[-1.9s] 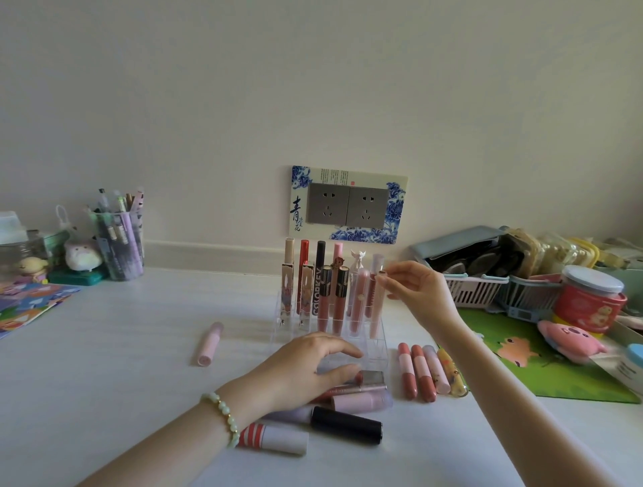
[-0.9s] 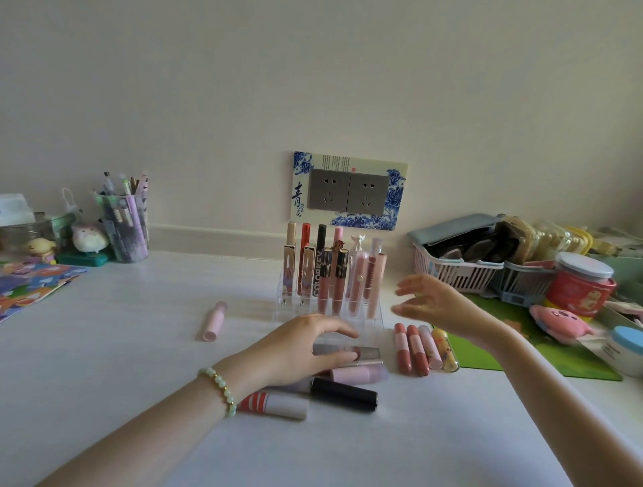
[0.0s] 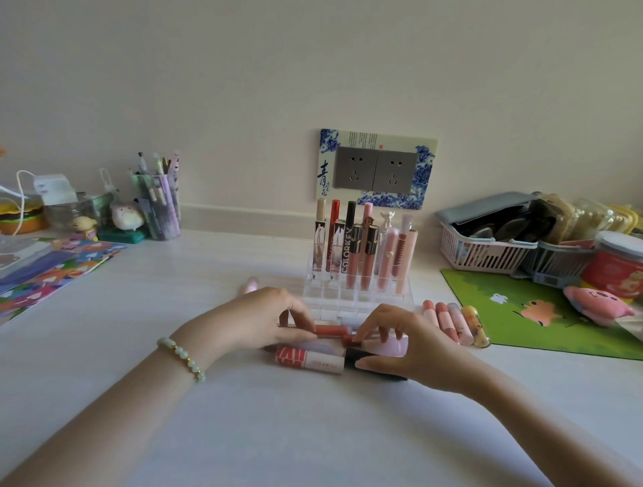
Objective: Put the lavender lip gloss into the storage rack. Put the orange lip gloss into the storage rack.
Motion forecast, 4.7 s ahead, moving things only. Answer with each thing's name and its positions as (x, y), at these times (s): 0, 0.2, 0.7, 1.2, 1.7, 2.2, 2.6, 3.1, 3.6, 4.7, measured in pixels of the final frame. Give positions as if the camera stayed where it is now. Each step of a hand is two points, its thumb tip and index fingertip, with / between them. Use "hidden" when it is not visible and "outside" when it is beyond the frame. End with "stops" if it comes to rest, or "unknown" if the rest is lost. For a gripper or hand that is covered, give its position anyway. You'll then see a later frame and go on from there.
lavender lip gloss: hidden hidden (303, 338) (294, 247) (313, 250) (311, 265) (309, 266) (308, 249) stops
orange lip gloss with silver cap: (328, 330) (328, 330) (328, 330) (328, 330) (328, 330) (312, 329) (312, 329) (322, 275) (330, 276) (334, 273)
left hand: (323, 337)/(316, 329) (314, 339)/(310, 332) (293, 334)/(292, 328) (301, 232)/(298, 219) (319, 238)/(317, 224) (319, 254)/(319, 242) (316, 261)/(314, 245) (295, 215)/(313, 229) (342, 266)/(337, 259) (341, 306)/(336, 293)
right hand: (357, 363)/(356, 342) (342, 364)/(340, 342) (330, 371)/(336, 355) (330, 343)/(333, 333) (324, 317)/(324, 312) (314, 324)/(315, 315) (313, 320)/(312, 309) (326, 285)/(320, 288) (350, 243)/(342, 241) (335, 243)/(336, 235)

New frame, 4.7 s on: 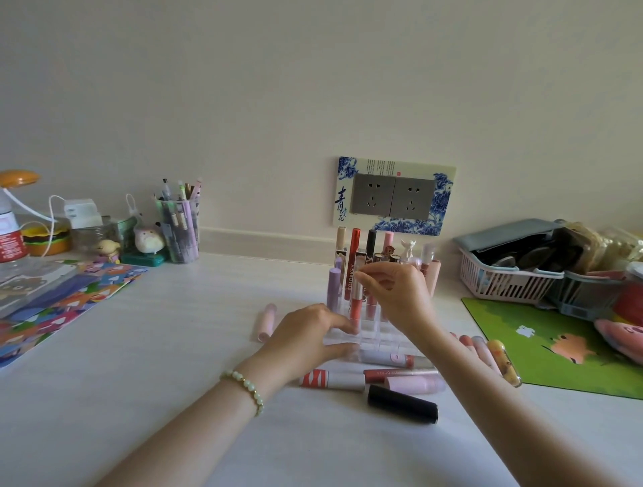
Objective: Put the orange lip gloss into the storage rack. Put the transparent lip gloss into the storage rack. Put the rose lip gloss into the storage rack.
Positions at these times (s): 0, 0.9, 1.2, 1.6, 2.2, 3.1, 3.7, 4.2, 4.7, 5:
transparent whitish lip gloss: (392, 358) (399, 364) (404, 347) (391, 316) (381, 292) (375, 309) stops
rose lip gloss with clear cap: (397, 375) (397, 375) (397, 375) (397, 375) (397, 375) (397, 375) (397, 375) (408, 379) (409, 320) (418, 296)
left hand: (363, 340)/(357, 324) (382, 361)/(375, 347) (380, 346)/(373, 329) (373, 327)/(366, 311) (375, 355)/(375, 334) (376, 358)/(375, 341) (390, 363)/(388, 348) (392, 375)/(393, 366) (393, 336)/(393, 321) (393, 345)/(388, 317)
right hand: (356, 273)/(357, 265) (413, 304)/(417, 318) (427, 314)/(424, 324) (419, 299)/(414, 290) (389, 269)/(392, 257) (375, 283)/(376, 268) (413, 284)/(413, 274) (430, 316)/(432, 315) (427, 316)/(422, 299) (425, 279)/(430, 263)

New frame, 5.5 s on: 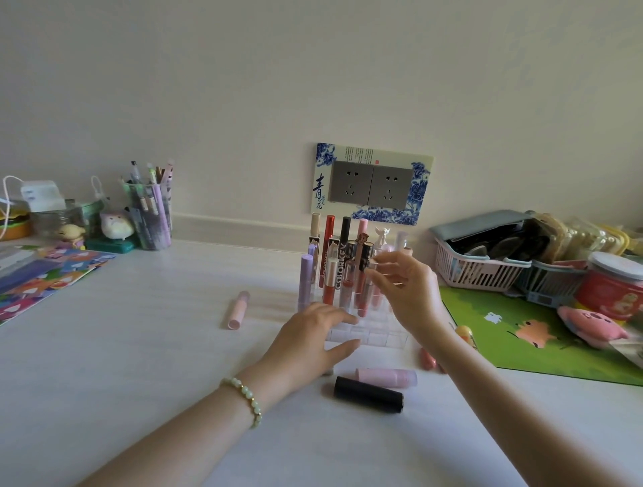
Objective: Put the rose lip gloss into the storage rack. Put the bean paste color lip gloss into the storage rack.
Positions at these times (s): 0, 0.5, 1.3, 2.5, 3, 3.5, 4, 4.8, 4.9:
bean paste lip gloss with pink band: (427, 358) (427, 358) (430, 344) (410, 282) (390, 287) (381, 297) stops
left hand: (361, 336)/(360, 313) (362, 336)/(362, 315) (388, 340)/(389, 326) (382, 329)/(380, 301) (374, 343)/(372, 315) (375, 342)/(373, 316) (375, 342)/(373, 316) (405, 343)/(399, 324) (411, 344)/(405, 327)
right hand: (368, 271)/(372, 261) (361, 279)/(368, 269) (423, 367)/(410, 304) (406, 266)/(411, 248) (388, 275)/(390, 260) (383, 281)/(382, 272) (384, 280)/(381, 270) (436, 358)/(425, 298) (441, 379)/(426, 305)

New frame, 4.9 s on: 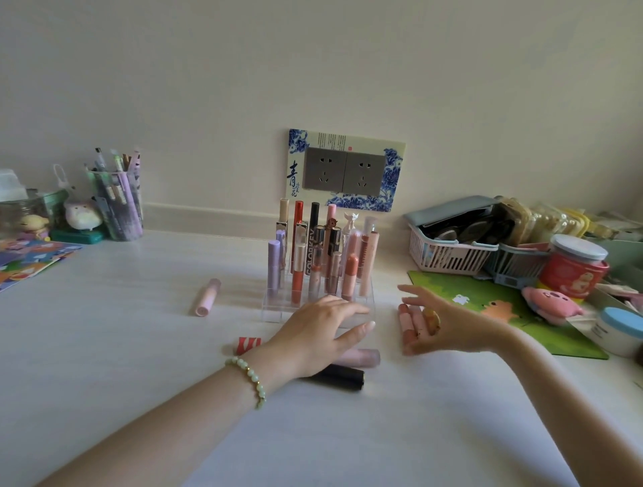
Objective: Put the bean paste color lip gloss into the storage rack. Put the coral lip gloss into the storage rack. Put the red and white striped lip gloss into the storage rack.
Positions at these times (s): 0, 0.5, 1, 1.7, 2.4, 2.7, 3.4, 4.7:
coral lip gloss with pink band: (407, 328) (377, 300) (342, 293) (372, 263) (364, 283) (364, 283) (357, 268) (357, 268)
red and white striped lip gloss: (249, 345) (249, 345) (249, 345) (249, 345) (249, 345) (249, 345) hidden (267, 274)
black lip gloss: (334, 376) (334, 376) (334, 376) (334, 376) (334, 376) (334, 376) (334, 376) (324, 310)
left hand: (373, 324)/(371, 309) (373, 298)/(377, 300) (359, 295)/(357, 295) (345, 316)/(347, 302) (343, 314)/(344, 302) (344, 314)/(345, 302) (350, 331)/(351, 315) (265, 274)/(261, 257)
right hand: (405, 357)/(394, 288) (369, 340)/(374, 257) (352, 282)/(347, 269) (375, 254)/(379, 243) (365, 273)/(375, 270) (364, 276)/(376, 270) (372, 307)/(372, 301) (309, 312)/(312, 305)

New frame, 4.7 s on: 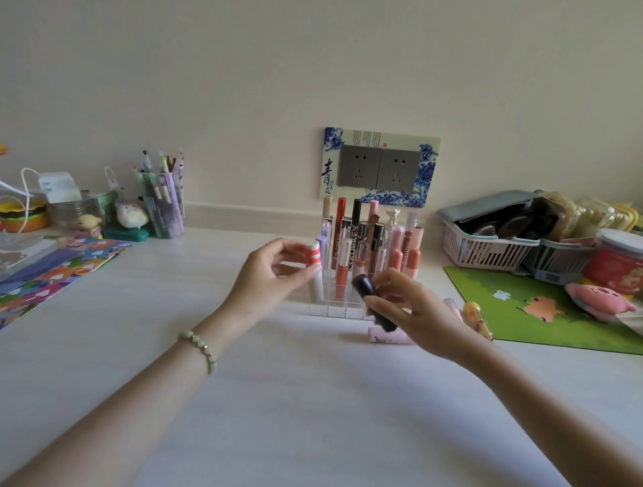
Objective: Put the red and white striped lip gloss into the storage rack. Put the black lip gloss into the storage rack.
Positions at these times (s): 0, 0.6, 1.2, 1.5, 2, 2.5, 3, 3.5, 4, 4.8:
red and white striped lip gloss: (314, 269) (320, 281) stops
black lip gloss: (375, 303) (362, 286) (344, 284) (341, 290) (338, 292) (337, 293) (344, 266) (343, 270) (353, 265) (340, 291)
left hand: (318, 269)/(314, 252) (326, 279)/(321, 266) (328, 281)/(320, 273) (328, 276)/(320, 275) (326, 277)/(315, 264) (327, 278)/(317, 264) (320, 251)/(335, 286) (345, 275)/(346, 269) (337, 280)/(323, 255) (329, 291)/(311, 274)
right hand: (363, 305)/(365, 298) (356, 284)/(362, 277) (339, 270)/(347, 258) (337, 271)/(348, 259) (335, 270)/(338, 255) (334, 274)/(336, 257) (348, 260)/(359, 249) (362, 262)/(371, 251) (352, 253)/(354, 235) (334, 276)/(343, 267)

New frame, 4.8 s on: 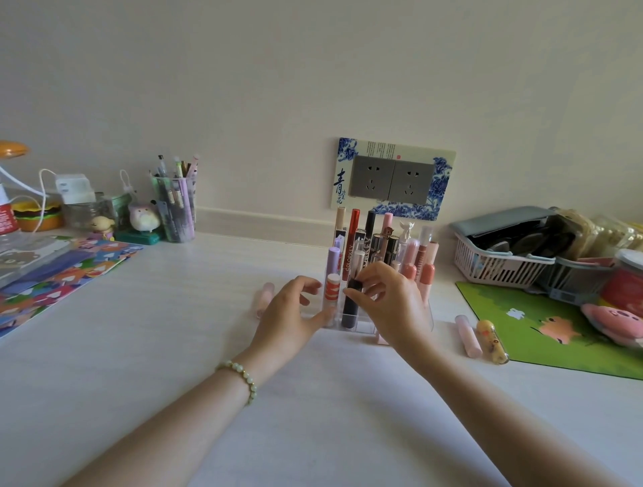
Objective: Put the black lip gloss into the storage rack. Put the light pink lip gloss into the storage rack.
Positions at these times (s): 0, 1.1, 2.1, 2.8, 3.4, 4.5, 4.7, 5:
light pink lip gloss: (384, 338) (418, 356) (383, 292) (371, 309) (371, 310) (378, 315) stops
light pink lip gloss: (263, 299) (263, 299) (263, 299) (263, 299) (270, 290) (371, 293) (380, 288) (397, 292)
left hand: (341, 304)/(322, 286) (390, 355)/(386, 332) (355, 339)/(347, 330) (356, 344)/(348, 333) (280, 292)/(273, 279) (366, 299)/(371, 284) (369, 311)/(372, 295) (389, 381)/(388, 343)
right hand: (346, 288)/(356, 280) (396, 350)/(401, 342) (381, 279)/(384, 268) (371, 296)/(372, 282) (368, 291)/(371, 279) (387, 275)/(376, 270) (395, 275)/(389, 263) (404, 274)/(404, 264)

